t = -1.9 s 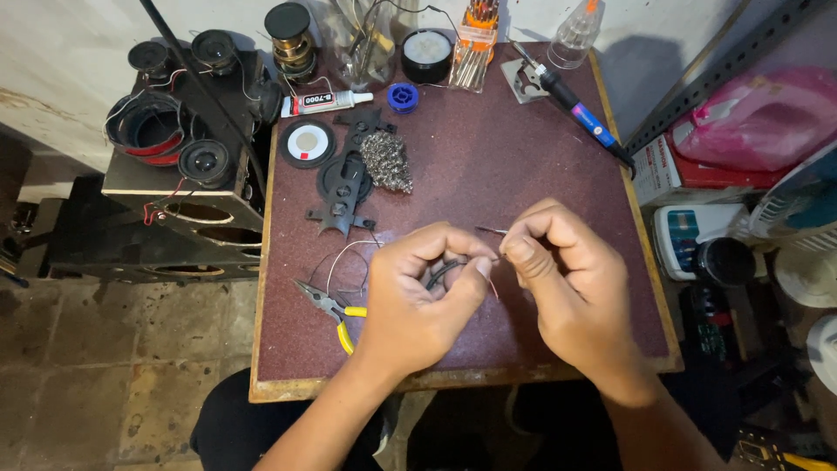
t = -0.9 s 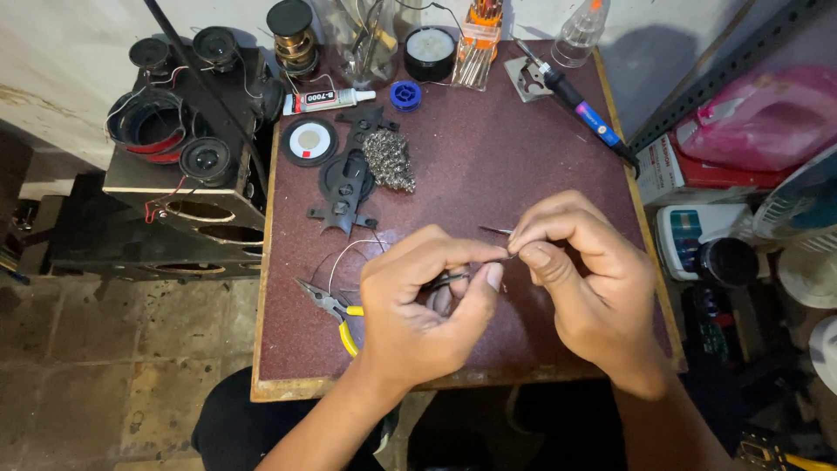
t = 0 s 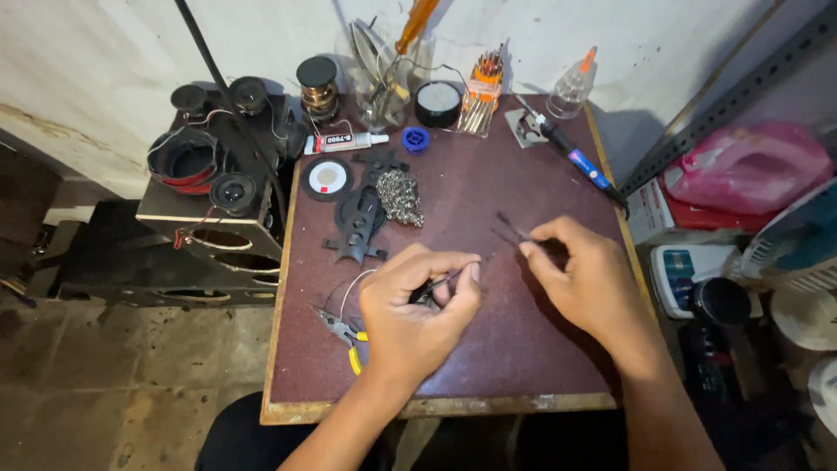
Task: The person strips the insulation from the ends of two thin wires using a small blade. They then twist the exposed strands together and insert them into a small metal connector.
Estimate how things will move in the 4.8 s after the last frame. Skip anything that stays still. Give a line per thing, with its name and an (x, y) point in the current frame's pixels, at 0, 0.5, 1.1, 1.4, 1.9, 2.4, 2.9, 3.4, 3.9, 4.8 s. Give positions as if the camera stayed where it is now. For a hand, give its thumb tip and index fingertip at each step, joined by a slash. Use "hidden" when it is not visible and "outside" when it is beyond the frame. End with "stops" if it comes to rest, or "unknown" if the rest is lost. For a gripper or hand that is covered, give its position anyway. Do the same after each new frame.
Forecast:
slim metal craft knife: (530, 243) (527, 264) (506, 274) (494, 281) (490, 279) (488, 279) (489, 276) (559, 275) (559, 287) (548, 270)
black cable with two thin wires: (432, 285) (433, 253) (412, 276) (413, 286) (412, 288) (413, 289) (418, 289) (429, 291) (455, 295) (474, 307)
left hand: (477, 267)/(479, 260) (439, 250)/(452, 245) (448, 248)/(456, 241) (451, 255)/(459, 246) (450, 256)/(457, 248) (453, 258)/(460, 251) (457, 258)/(461, 253) (473, 267)/(478, 259) (496, 286)/(503, 281) (500, 289)/(503, 284)
right hand: (528, 250)/(534, 238) (531, 283)/(536, 260) (507, 289)/(510, 266) (495, 298)/(498, 273) (492, 297)/(495, 272) (491, 295)/(494, 273) (495, 293)/(495, 275) (519, 279)/(523, 262) (516, 276)/(515, 272) (515, 268)/(526, 312)

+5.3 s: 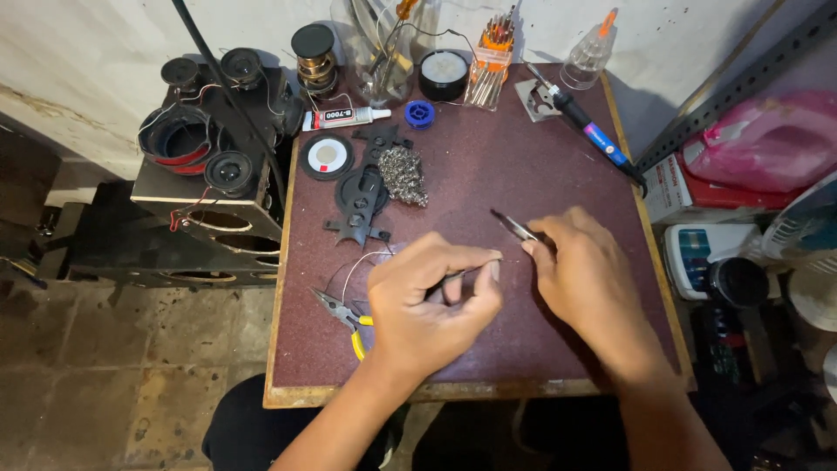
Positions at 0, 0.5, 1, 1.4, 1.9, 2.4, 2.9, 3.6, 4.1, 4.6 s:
black cable with two thin wires: (445, 287) (449, 281) (465, 281) (466, 284) (467, 285) (468, 286) (462, 283) (470, 288) (469, 285) (464, 281)
left hand: (496, 263)/(499, 259) (494, 265)/(499, 266) (500, 269)/(502, 276) (503, 277)/(500, 289) (501, 277)/(497, 292) (504, 277)/(501, 286) (502, 274)/(500, 279) (505, 283)/(498, 299) (501, 278)/(494, 294) (503, 270)/(500, 282)
right hand: (537, 244)/(532, 228) (513, 264)/(512, 251) (515, 267)/(514, 263) (513, 273)/(517, 274) (514, 279)/(519, 273) (515, 277)/(522, 271) (520, 268)/(516, 260) (512, 292)/(522, 273) (510, 285)/(521, 270) (516, 268)/(524, 262)

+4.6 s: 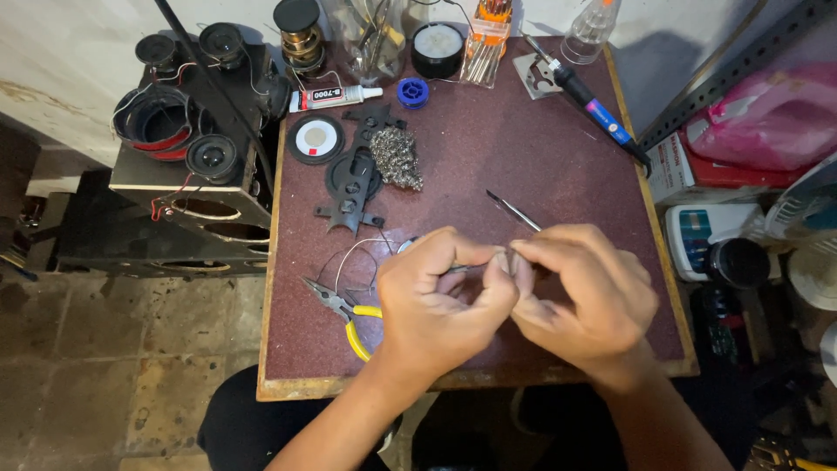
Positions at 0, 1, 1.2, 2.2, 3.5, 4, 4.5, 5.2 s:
black cable with two thin wires: (460, 270) (489, 290) (489, 290) (490, 290) (510, 281) (482, 294) (524, 283) (533, 264)
left hand: (502, 257)/(498, 270) (511, 276)/(516, 272) (513, 275)/(518, 272) (520, 282)/(529, 271) (511, 300)/(520, 293) (520, 282)/(526, 279) (512, 269)/(523, 283) (517, 267)/(520, 271)
right hand: (515, 256)/(523, 249) (543, 281)/(534, 270) (543, 280)/(536, 269) (563, 265)/(548, 276) (560, 266)/(553, 276) (567, 256)/(552, 272) (564, 256)/(552, 267) (565, 252)/(551, 260)

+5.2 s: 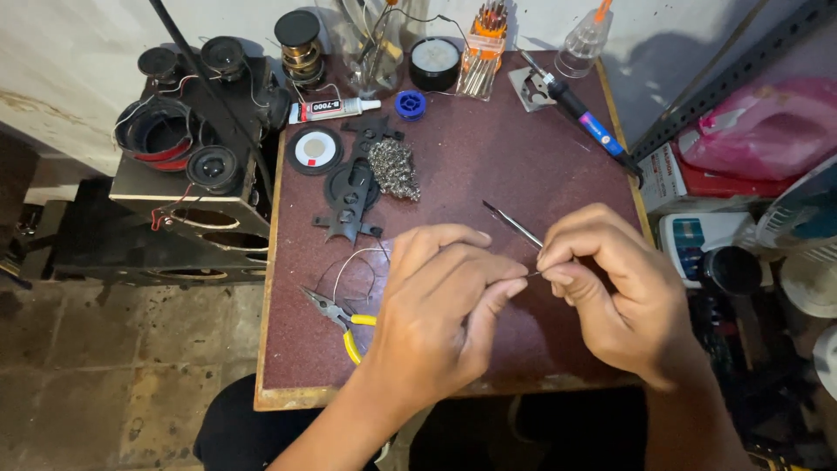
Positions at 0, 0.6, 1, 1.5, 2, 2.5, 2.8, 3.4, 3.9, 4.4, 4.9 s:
slim metal craft knife: (534, 239) (534, 239) (534, 239) (534, 239) (534, 239) (534, 239) (534, 239) (540, 206) (531, 269) (527, 272) (522, 269)
black cable with two thin wires: (528, 275) (514, 300) (522, 290) (497, 295) (533, 299) (528, 292) (487, 291) (467, 285) (433, 283) (434, 280) (432, 276)
left hand: (513, 278)/(516, 282) (508, 286)/(513, 320) (507, 285)/(533, 283) (529, 298)/(528, 295) (528, 299)/(531, 301) (525, 294)/(524, 298) (515, 284)/(515, 279) (507, 278)/(506, 271) (491, 259)/(495, 256) (488, 256)/(490, 252) (481, 253)/(485, 254)
right hand: (560, 263)/(546, 270) (551, 279)/(536, 279) (564, 274)/(549, 278) (558, 283)/(545, 283) (557, 293)/(547, 283) (554, 283)/(543, 278) (534, 240)/(541, 224) (548, 222)/(550, 211) (549, 284)/(512, 272) (537, 290)/(497, 250) (526, 286)/(496, 238)

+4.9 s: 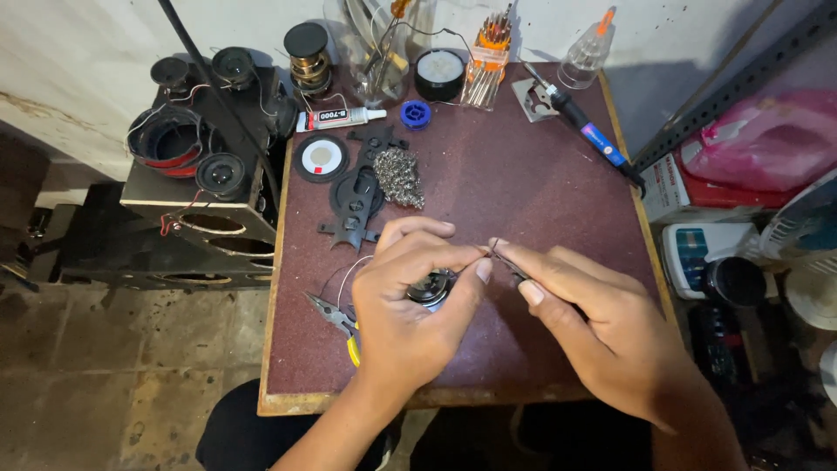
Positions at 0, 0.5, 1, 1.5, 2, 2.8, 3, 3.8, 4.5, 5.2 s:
slim metal craft knife: (523, 276) (517, 272) (552, 249) (547, 262) (521, 263) stops
black cable with two thin wires: (434, 283) (432, 277) (435, 276) (437, 277) (456, 282) (465, 285) (468, 287) (455, 300) (471, 305) (468, 304)
left hand: (483, 260)/(487, 262) (478, 252)/(481, 255) (484, 254)/(485, 253) (488, 261)/(492, 255) (502, 273)/(506, 273) (478, 276)/(465, 299) (478, 276)/(463, 299) (486, 278)/(474, 303) (498, 285)/(498, 302) (501, 291)/(498, 305)
right hand: (528, 294)/(498, 245) (520, 285)/(489, 237) (546, 255)/(525, 234) (537, 245)/(526, 222) (522, 265)/(514, 259) (491, 275)/(488, 280) (497, 277)/(491, 279) (507, 278)/(499, 266) (515, 268)/(505, 285) (529, 261)/(505, 288)

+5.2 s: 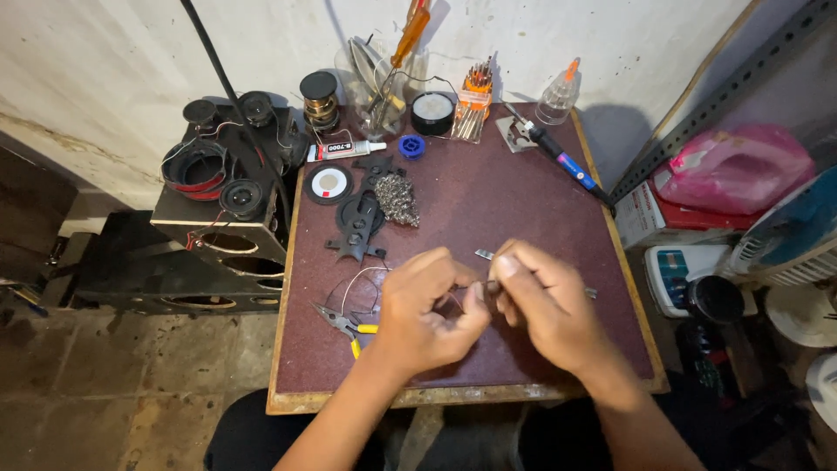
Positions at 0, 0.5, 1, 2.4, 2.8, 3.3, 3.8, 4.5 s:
black cable with two thin wires: (454, 298) (456, 294) (459, 299) (477, 298) (476, 304) (473, 307) (454, 282) (451, 285)
left hand: (480, 284)/(477, 296) (483, 279)/(477, 295) (481, 289)/(471, 304) (441, 244)/(503, 269) (480, 271)/(502, 270) (482, 277)/(501, 271) (482, 277)/(493, 268) (478, 278)/(481, 293)
right hand: (504, 262)/(486, 287) (489, 278)/(484, 277) (481, 289)/(486, 293) (507, 247)/(492, 252) (507, 247)/(493, 250) (511, 245)/(493, 243) (498, 255)/(482, 255) (486, 271)/(484, 272)

